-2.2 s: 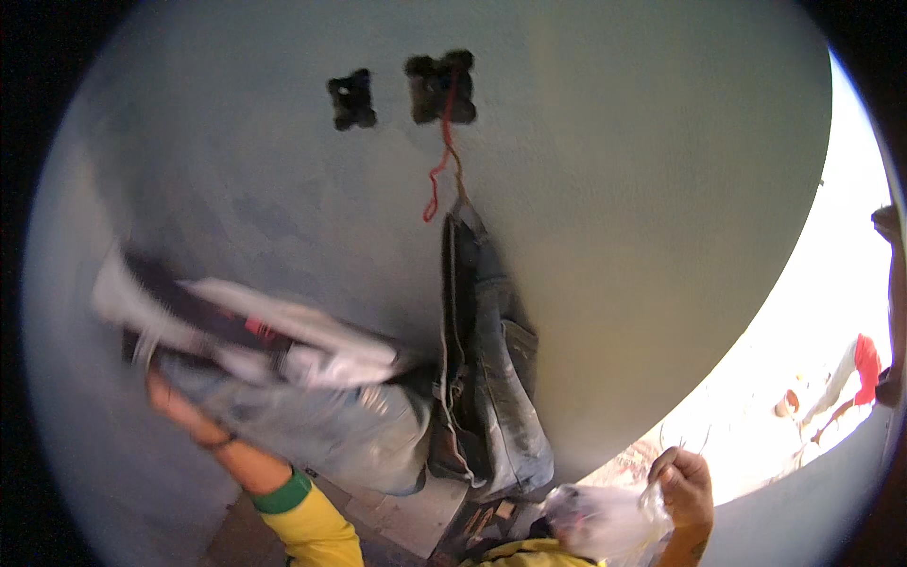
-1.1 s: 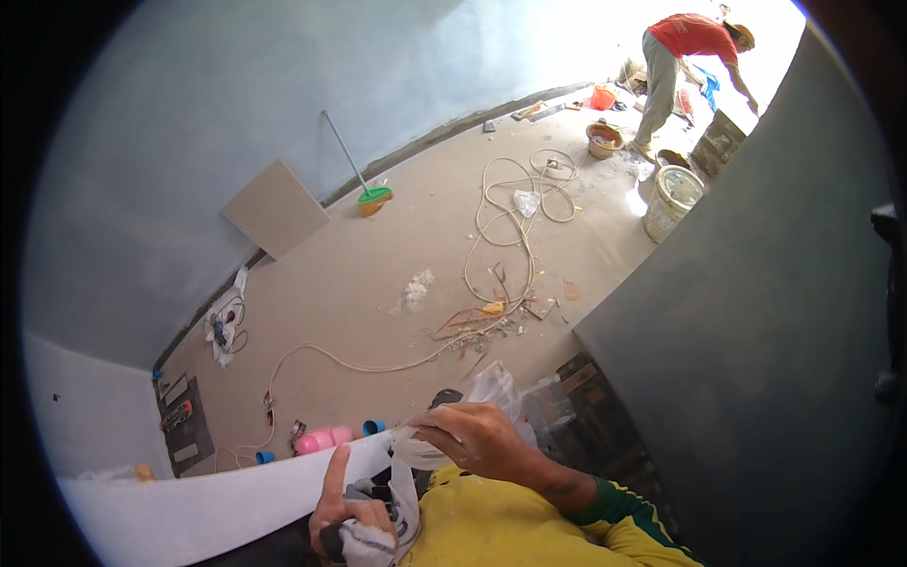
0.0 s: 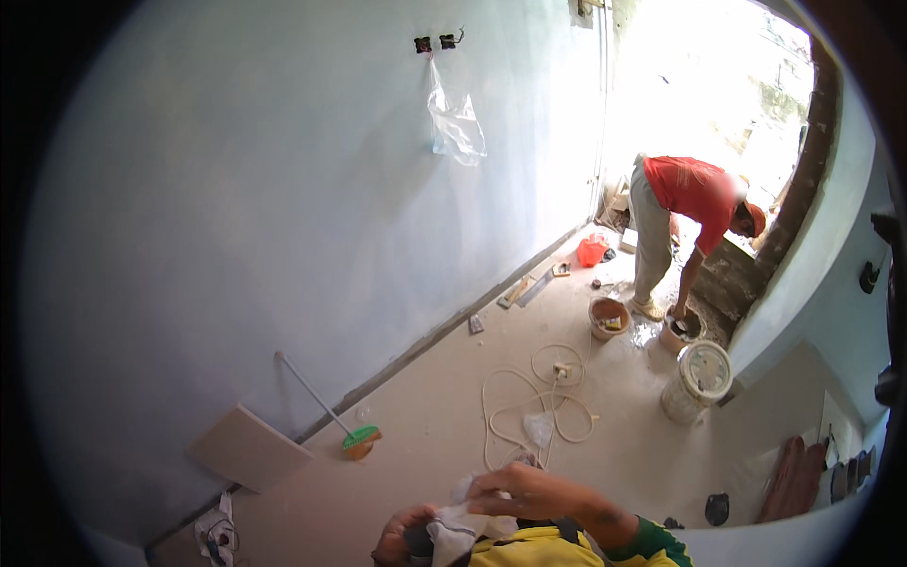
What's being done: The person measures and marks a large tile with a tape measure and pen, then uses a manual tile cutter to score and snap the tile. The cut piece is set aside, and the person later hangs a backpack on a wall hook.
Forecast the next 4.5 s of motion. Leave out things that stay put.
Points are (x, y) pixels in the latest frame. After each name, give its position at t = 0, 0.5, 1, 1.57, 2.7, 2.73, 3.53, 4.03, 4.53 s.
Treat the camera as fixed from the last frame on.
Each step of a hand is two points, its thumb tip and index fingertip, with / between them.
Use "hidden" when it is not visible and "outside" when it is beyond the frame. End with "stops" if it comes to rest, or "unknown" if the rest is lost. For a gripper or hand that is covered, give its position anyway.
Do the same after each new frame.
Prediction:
bundle of denim shorts and grey shirt: (456, 536) (442, 326) hidden hidden (706, 310) (714, 313) (848, 351) (871, 355) (873, 323)
clear plastic bag with small items: (519, 465) (490, 188) (446, 119) (452, 121) hidden hidden hidden hidden hidden
left hand: (402, 520)/(433, 507) (387, 336)/(425, 315) (392, 237)/(410, 240) (387, 210)/(411, 218) (684, 300)/(699, 305) (693, 303)/(708, 310) (839, 346)/(846, 345) (868, 343)/(871, 345) (875, 334)/(875, 340)
right hand: (475, 508)/(470, 503) (459, 154)/(460, 152) (438, 57)/(442, 58) (447, 68)/(450, 71) (694, 309)/(703, 310) (707, 316)/(713, 317) (867, 378)/(862, 378) (879, 375)/(874, 386) (883, 328)/(882, 335)

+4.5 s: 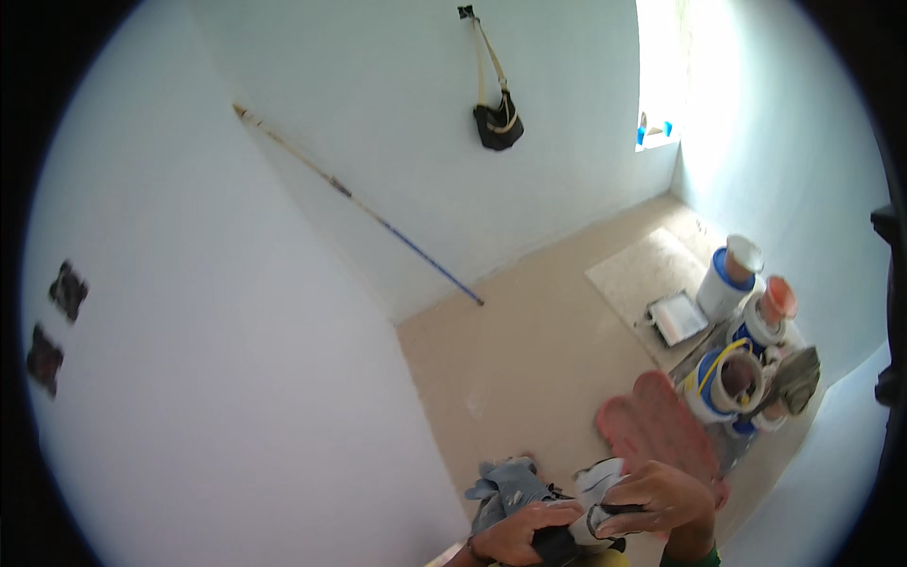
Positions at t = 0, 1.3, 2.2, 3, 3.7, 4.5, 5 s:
bundle of denim shorts and grey shirt: (546, 507) (474, 63) (473, 50) (493, 40) (490, 41) (486, 53) (485, 56)
left hand: (568, 562)/(592, 517) (451, 43)/(459, 33) (472, 44)/(465, 37) (485, 21)/(471, 16) (480, 24)/(470, 25) (461, 23)/(453, 24) (463, 24)/(464, 27)
right hand: (599, 535)/(617, 514) (486, 14)/(487, 13) (473, 41)/(477, 46) (472, 13)/(474, 14) (478, 13)/(477, 16) (462, 15)/(463, 14) (473, 21)/(471, 20)

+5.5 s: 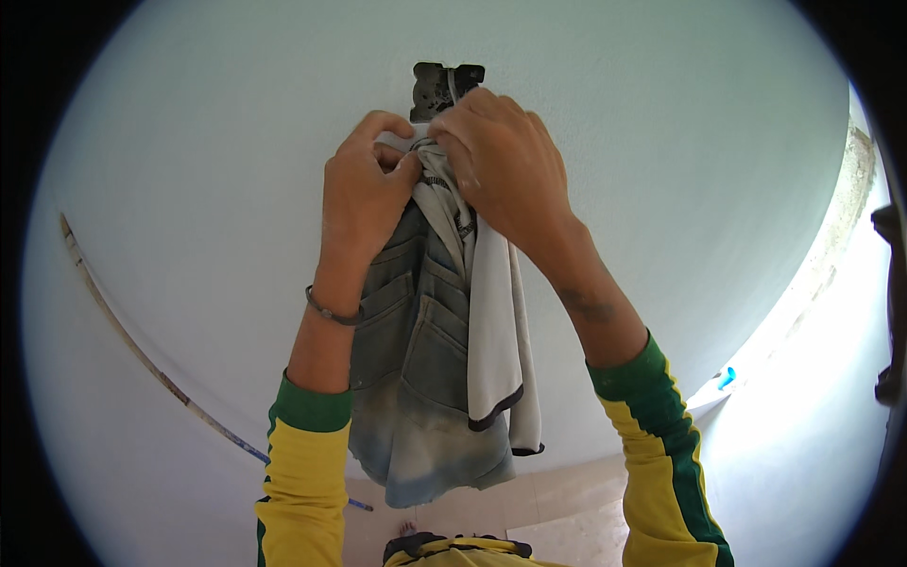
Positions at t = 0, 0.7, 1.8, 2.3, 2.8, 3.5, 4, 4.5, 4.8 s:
bundle of denim shorts and grey shirt: (439, 326) (438, 313) (432, 327) (437, 333) (493, 335) (527, 336) (544, 322) (475, 335) (452, 340)
left hand: (409, 155)/(412, 151) (431, 153)/(430, 144) (428, 146)/(423, 149) (412, 432)/(393, 404) (549, 493)/(554, 474) (555, 485)/(549, 457) (441, 467)/(442, 451) (455, 444)/(423, 400) (438, 444)/(401, 410)
right hand: (451, 141)/(445, 126) (449, 276)/(468, 245) (504, 440)/(514, 420) (539, 470)/(543, 457) (479, 446)/(468, 407) (455, 490)/(442, 464) (517, 445)/(500, 434) (499, 510)/(494, 505) (505, 469)/(523, 437)

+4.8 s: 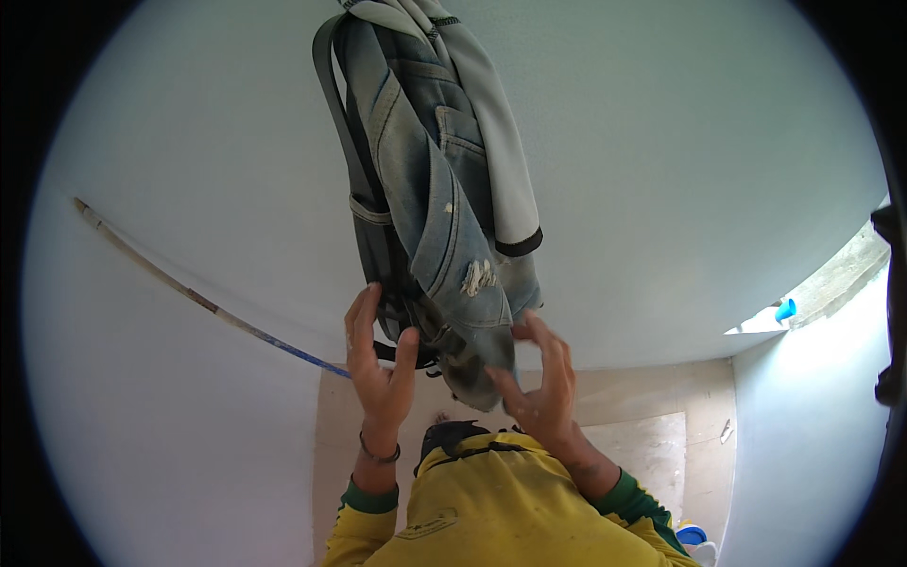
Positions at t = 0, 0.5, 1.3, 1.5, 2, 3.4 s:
bundle of denim shorts and grey shirt: (432, 198) (431, 201) (359, 214) (368, 211) (369, 201) (386, 196)
left hand: (412, 326)/(374, 285) (376, 317)/(356, 293) (190, 291)/(199, 284) (217, 301)/(222, 286) (280, 310)/(276, 292) (335, 331)/(354, 322)
right hand: (502, 365)/(523, 326) (558, 330)/(562, 312) (387, 395)/(395, 363) (326, 404)/(341, 375) (365, 372)/(397, 355) (465, 344)/(474, 332)

